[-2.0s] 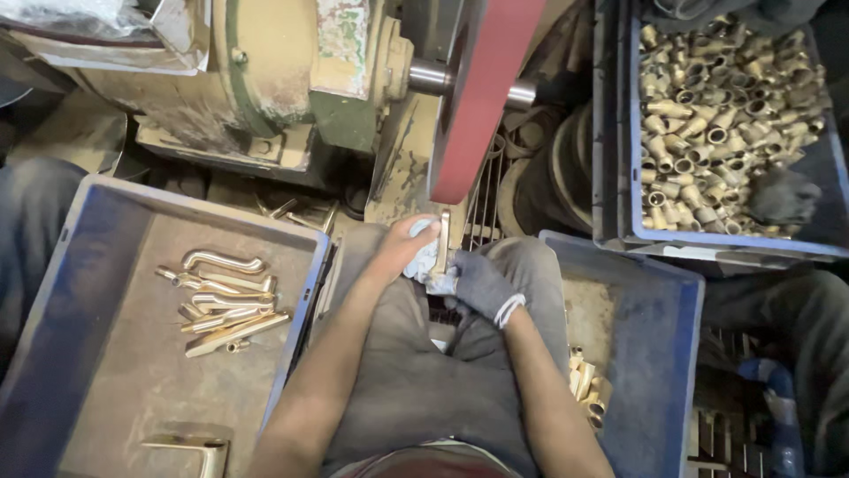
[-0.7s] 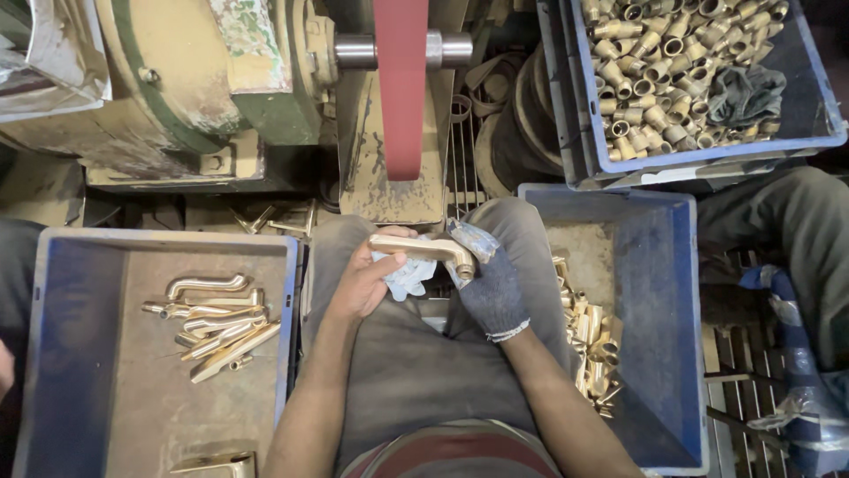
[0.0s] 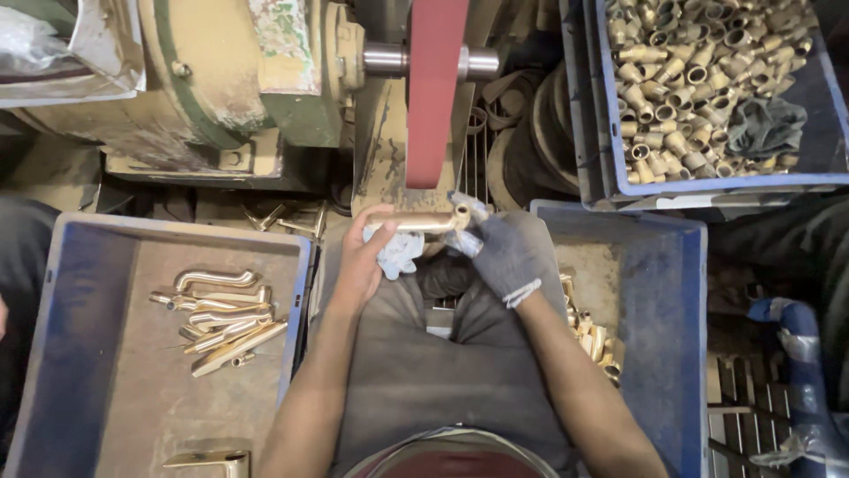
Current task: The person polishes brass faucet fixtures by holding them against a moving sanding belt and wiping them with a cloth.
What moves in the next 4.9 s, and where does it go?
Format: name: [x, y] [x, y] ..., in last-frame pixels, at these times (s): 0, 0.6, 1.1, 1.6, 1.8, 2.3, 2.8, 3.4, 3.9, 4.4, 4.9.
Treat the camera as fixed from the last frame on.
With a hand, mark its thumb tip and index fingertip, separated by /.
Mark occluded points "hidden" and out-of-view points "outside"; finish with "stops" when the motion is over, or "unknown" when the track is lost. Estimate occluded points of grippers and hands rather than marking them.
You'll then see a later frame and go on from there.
light blue cloth: [398, 251] [386, 220] [392, 230] [427, 260] [427, 263] [419, 270] [417, 272] [418, 272] [411, 264] [327, 269] [356, 275]
brass faucet spout: [418, 220] [397, 196] [412, 202] [488, 236] [582, 265] hidden hidden hidden hidden hidden hidden
left hand: [391, 225]/[390, 209] [372, 192]/[374, 187] [385, 202]/[386, 191] [433, 246]/[437, 225] [438, 250]/[441, 234] [436, 255]/[434, 240] [432, 256]/[429, 242] [433, 256]/[431, 242] [421, 236]/[422, 228] [352, 260]/[339, 237] [381, 266]/[365, 241]
right hand: [458, 241]/[460, 206] [428, 198]/[424, 192] [435, 211]/[433, 201] [519, 249]/[528, 222] [623, 249]/[605, 228] [617, 367]/[606, 363] [565, 418]/[562, 418] [553, 421]/[553, 423] [618, 313]/[625, 303] [532, 212]/[534, 190] [529, 218]/[528, 197]

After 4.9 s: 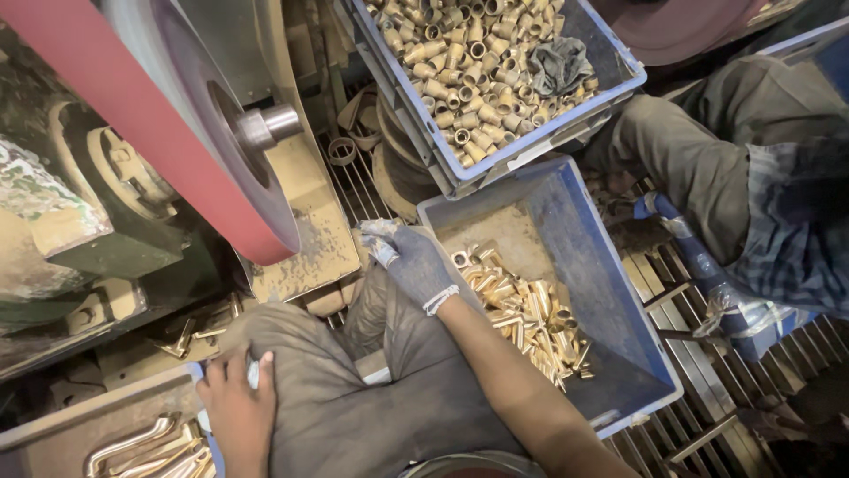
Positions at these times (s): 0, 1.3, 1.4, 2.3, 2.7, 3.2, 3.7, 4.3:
light blue cloth: [247, 381] outside outside outside outside outside outside [205, 378]
brass faucet spout: outside outside outside outside outside outside outside [373, 284]
left hand: [269, 358]/[242, 342] outside outside outside outside outside [152, 453]/[172, 450] [227, 355]/[195, 354]
right hand: [375, 246]/[366, 227] [333, 262]/[331, 243] [335, 260]/[332, 243] [332, 263]/[332, 244] [332, 262]/[333, 243] [330, 262]/[332, 244] [308, 330]/[293, 299] [364, 302]/[356, 272]

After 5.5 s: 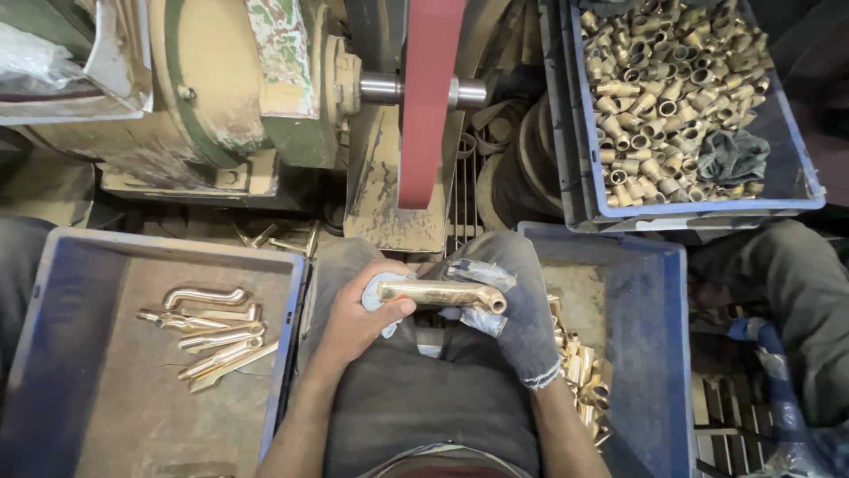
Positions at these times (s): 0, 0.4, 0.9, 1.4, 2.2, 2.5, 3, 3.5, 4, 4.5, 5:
light blue cloth: [381, 297] [382, 291] [371, 292] [368, 255] [365, 246] [366, 243] [364, 254] [389, 284] [407, 271] [411, 250] [399, 246]
brass faucet spout: [442, 293] [440, 287] [429, 277] [408, 228] [391, 215] [394, 214] [397, 226] [430, 268] [446, 254] [439, 228] [423, 219]
left hand: [411, 304]/[406, 276] [404, 297]/[396, 260] [393, 284]/[389, 263] [378, 230]/[375, 225] [360, 209]/[361, 208] [361, 204]/[364, 208] [364, 229]/[362, 217] [392, 266]/[394, 244] [414, 246]/[415, 230] [419, 230]/[422, 220] [405, 225]/[409, 220]
right hand: [462, 313]/[462, 271] [466, 309]/[469, 267] [460, 290]/[462, 253] [435, 231]/[444, 189] [407, 217]/[419, 195] [404, 218]/[415, 201] [423, 237]/[430, 196] [457, 288]/[472, 250] [460, 273]/[481, 236] [446, 240]/[467, 207] [429, 224]/[445, 190]

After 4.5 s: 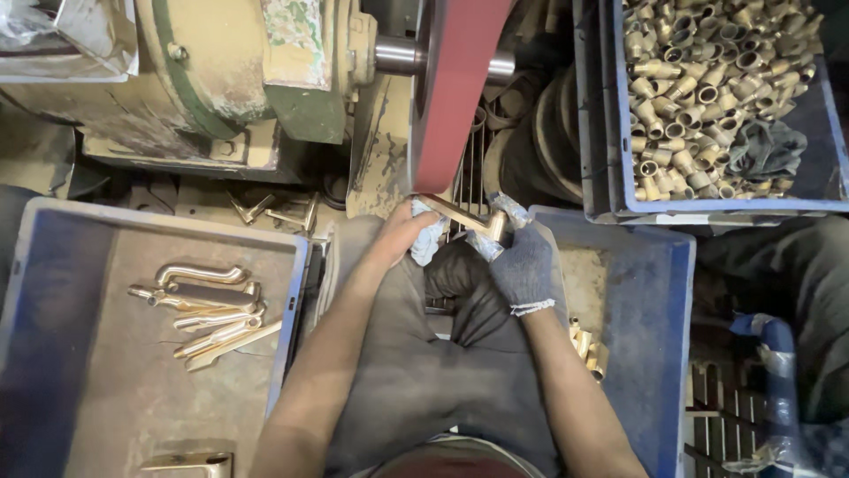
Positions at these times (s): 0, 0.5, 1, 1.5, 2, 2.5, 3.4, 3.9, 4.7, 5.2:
light blue cloth: [426, 235] [413, 229] [373, 229] [405, 218] [426, 246] [433, 251] [405, 224] [412, 224] [418, 226] [421, 272]
brass faucet spout: [460, 216] [442, 204] [403, 200] [443, 195] [475, 241] [481, 253] [437, 199] [444, 200] [450, 205] [463, 281]
left hand: [435, 214]/[439, 203] [420, 207]/[424, 201] [373, 205]/[378, 212] [413, 200]/[414, 180] [433, 236]/[433, 208] [448, 249]/[437, 209] [410, 200]/[411, 187] [417, 199]/[422, 189] [426, 201]/[428, 193] [431, 269]/[428, 229]
right hand: [471, 234]/[496, 199] [451, 214]/[471, 176] [417, 209]/[431, 187] [472, 210]/[489, 176] [504, 269]/[522, 234] [508, 282]/[532, 248] [460, 208]/[477, 171] [463, 212]/[484, 174] [467, 222]/[489, 199] [484, 313]/[507, 285]

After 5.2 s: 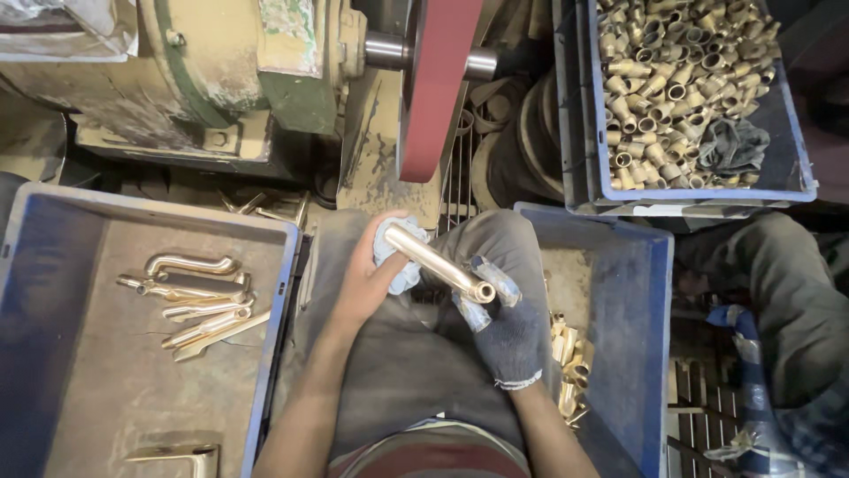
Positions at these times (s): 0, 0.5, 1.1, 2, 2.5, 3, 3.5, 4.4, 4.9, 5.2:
light blue cloth: [399, 256] [402, 252] [394, 274] [374, 300] [373, 269] [372, 244] [372, 236] [389, 225] [399, 226] [406, 226]
brass faucet spout: [439, 264] [436, 271] [430, 277] [427, 274] [420, 237] [403, 206] [400, 197] [412, 193] [420, 195] [427, 193]
left hand: [409, 253]/[406, 215] [442, 275]/[393, 217] [369, 236]/[393, 232] [388, 291]/[380, 269] [376, 261]/[370, 233] [362, 223]/[374, 211] [361, 212]/[377, 205] [380, 199]/[393, 195] [391, 199]/[403, 196] [398, 200]/[409, 198]
right hand: [460, 295]/[481, 267] [460, 305]/[470, 276] [454, 308]/[465, 282] [490, 272]/[464, 249] [476, 224]/[455, 210] [450, 184]/[434, 196] [443, 170]/[427, 191] [450, 170]/[441, 190] [457, 170]/[448, 194] [461, 171]/[455, 197]

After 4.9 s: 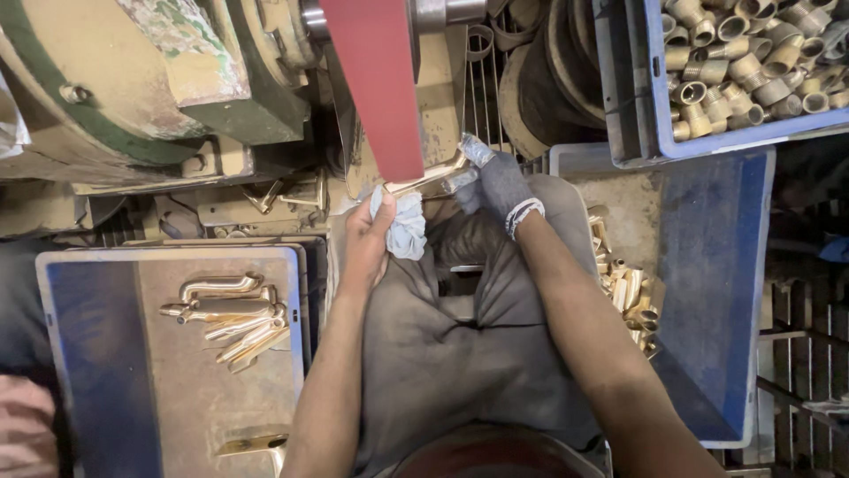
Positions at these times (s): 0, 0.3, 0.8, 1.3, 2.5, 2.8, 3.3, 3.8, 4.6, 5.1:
light blue cloth: [403, 226] [412, 223] [420, 214] [417, 220] [398, 312] [397, 307] [418, 260] [422, 213] [414, 205] [402, 200]
brass faucet spout: [424, 179] [433, 175] [443, 168] [447, 174] [461, 313] [461, 299] [465, 256] [453, 199] [433, 183] [413, 174]
left hand: [388, 198]/[403, 186] [397, 195]/[411, 186] [408, 184]/[424, 182] [410, 189]/[428, 188] [394, 310]/[404, 260] [394, 282]/[405, 256] [414, 232]/[426, 215] [419, 194]/[431, 185] [406, 184]/[412, 175] [390, 177]/[393, 166]
right hand: [467, 138]/[462, 166] [473, 138]/[470, 167] [483, 135]/[478, 165] [494, 143]/[488, 161] [525, 333]/[499, 305] [493, 343]/[502, 284] [488, 287]/[517, 249] [463, 230]/[488, 184] [437, 200]/[457, 163] [408, 192]/[432, 151]

